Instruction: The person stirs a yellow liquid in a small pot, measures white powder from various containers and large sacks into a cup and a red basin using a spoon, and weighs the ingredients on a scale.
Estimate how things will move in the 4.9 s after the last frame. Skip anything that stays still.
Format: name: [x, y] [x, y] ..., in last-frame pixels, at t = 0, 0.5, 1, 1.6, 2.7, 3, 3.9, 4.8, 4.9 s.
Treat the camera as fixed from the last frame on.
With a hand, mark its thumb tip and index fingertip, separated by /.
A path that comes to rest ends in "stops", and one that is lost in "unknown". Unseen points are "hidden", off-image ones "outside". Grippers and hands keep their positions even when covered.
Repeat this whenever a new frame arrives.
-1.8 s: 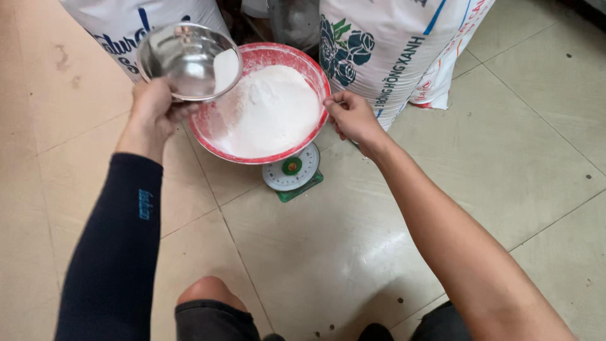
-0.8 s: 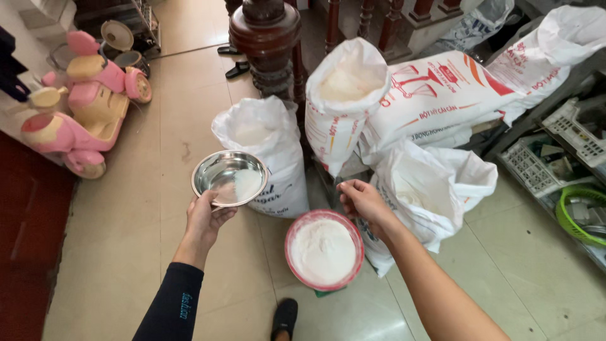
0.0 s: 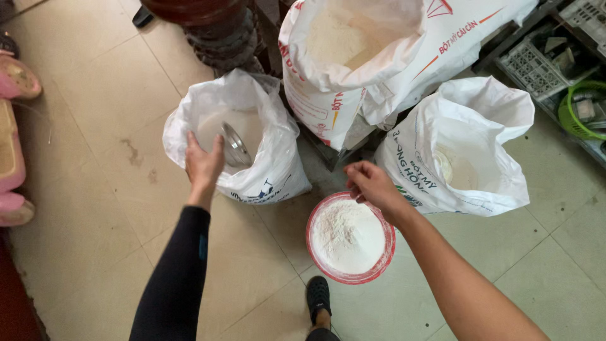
small stainless steel bowl: [235, 147] [221, 168] hidden hidden hidden hidden hidden hidden hidden
red plastic basin: [350, 238] [350, 238] [329, 243] [399, 326] outside hidden hidden hidden hidden
left hand: [219, 134]/[187, 123] [291, 234]/[287, 217] [288, 241]/[286, 233] [345, 279]/[347, 269] outside unknown
right hand: [351, 170]/[347, 174] [392, 223]/[391, 224] [372, 248]/[375, 245] outside unknown

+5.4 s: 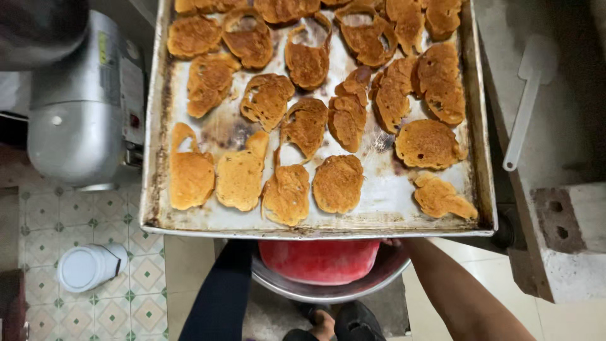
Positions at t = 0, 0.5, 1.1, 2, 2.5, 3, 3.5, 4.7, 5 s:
red plastic basin: [319, 258] [319, 272] [313, 234] [433, 281] outside outside hidden hidden hidden
left hand: [265, 217]/[262, 206] [263, 233]/[258, 222] [262, 207]/[260, 192] [372, 218]/[364, 214] outside outside outside unknown
right hand: [368, 212]/[368, 210] [369, 226]/[372, 230] [366, 200]/[374, 209] [571, 285]/[544, 306] outside unknown

